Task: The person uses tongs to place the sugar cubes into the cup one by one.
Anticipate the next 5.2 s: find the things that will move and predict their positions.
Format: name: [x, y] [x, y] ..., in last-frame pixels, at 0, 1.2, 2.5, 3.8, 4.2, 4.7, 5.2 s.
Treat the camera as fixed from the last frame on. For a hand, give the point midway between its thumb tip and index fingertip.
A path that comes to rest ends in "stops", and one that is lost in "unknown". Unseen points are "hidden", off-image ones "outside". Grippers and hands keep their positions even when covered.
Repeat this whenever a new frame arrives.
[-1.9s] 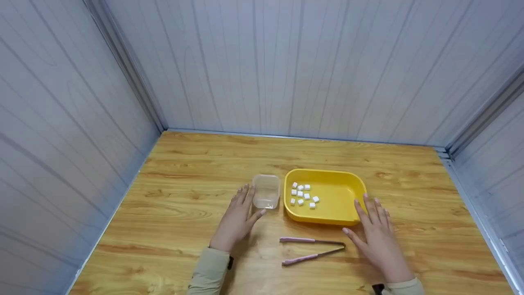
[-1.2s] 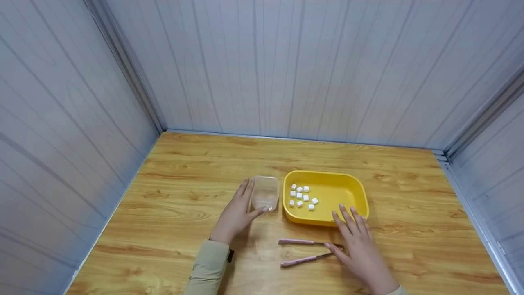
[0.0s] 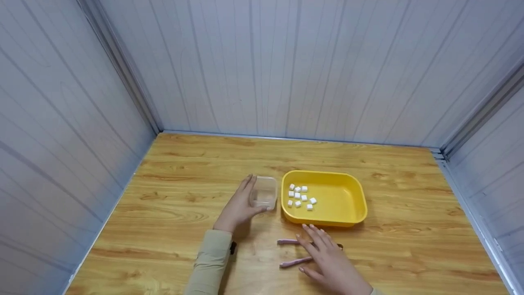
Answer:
pink-tipped metal tongs: [309, 250] [309, 250] [310, 249] [313, 247] [316, 245] [327, 231] [339, 218]
right hand: [296, 252] [293, 253] [295, 247] [298, 246] [304, 243] [315, 231] [327, 217]

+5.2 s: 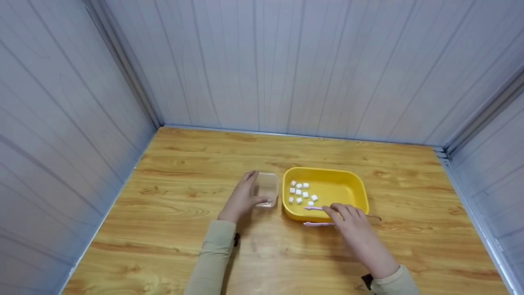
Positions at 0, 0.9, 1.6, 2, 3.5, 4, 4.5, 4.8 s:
pink-tipped metal tongs: [341, 216] [349, 201] [353, 195] [352, 189] [340, 181] stops
right hand: [328, 215] [334, 200] [338, 194] [337, 188] [331, 181] [329, 187] stops

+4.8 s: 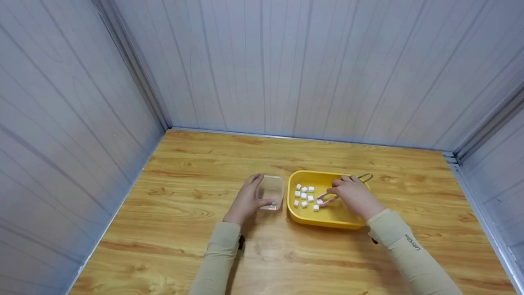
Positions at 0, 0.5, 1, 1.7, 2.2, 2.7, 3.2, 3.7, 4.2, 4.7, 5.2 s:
pink-tipped metal tongs: [345, 188] [344, 189] [346, 190] [351, 188] [347, 179] [326, 175] [311, 176] [304, 180] stops
white sugar cube: [320, 202] [320, 202] [322, 202] [325, 198] [318, 190] [298, 185] [283, 187] [277, 192] [277, 193] [275, 194] [270, 194]
right hand: [333, 193] [332, 194] [334, 195] [340, 191] [334, 182] [315, 177] [296, 180] [289, 185] stops

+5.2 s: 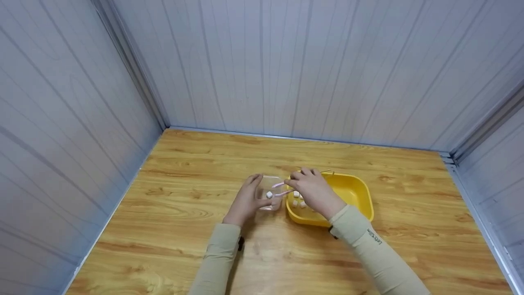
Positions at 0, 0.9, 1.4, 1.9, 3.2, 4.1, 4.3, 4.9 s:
pink-tipped metal tongs: [303, 182] [313, 177] [325, 183] [330, 190] [342, 198] stops
right hand: [289, 185] [301, 180] [310, 185] [314, 192] [326, 201] [330, 202] stops

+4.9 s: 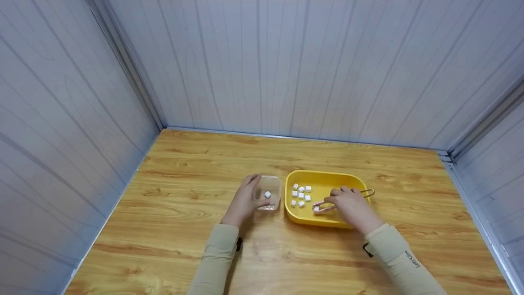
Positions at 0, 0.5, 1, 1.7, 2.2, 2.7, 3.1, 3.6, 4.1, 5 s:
pink-tipped metal tongs: [344, 199] [345, 198] [346, 193] [334, 184] [320, 181] [308, 183] stops
white sugar cube: [316, 209] [317, 207] [318, 202] [306, 193] [291, 189] [280, 192] [277, 192] [276, 193] [274, 194] [261, 197]
right hand: [328, 203] [331, 201] [332, 196] [320, 187] [304, 182] [293, 185] [290, 186] [290, 190] [290, 192] [292, 185]

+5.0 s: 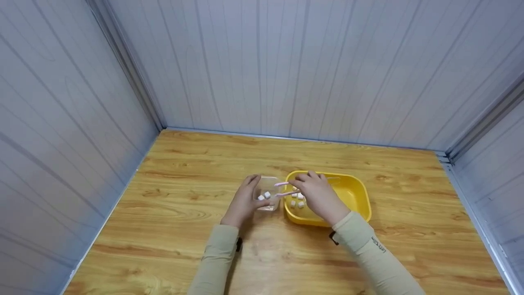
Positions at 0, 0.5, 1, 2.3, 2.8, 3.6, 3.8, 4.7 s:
pink-tipped metal tongs: [305, 184] [313, 182] [321, 181] [336, 178] stops
right hand: [291, 186] [299, 183] [309, 182] [321, 180] [322, 177] [321, 179] stops

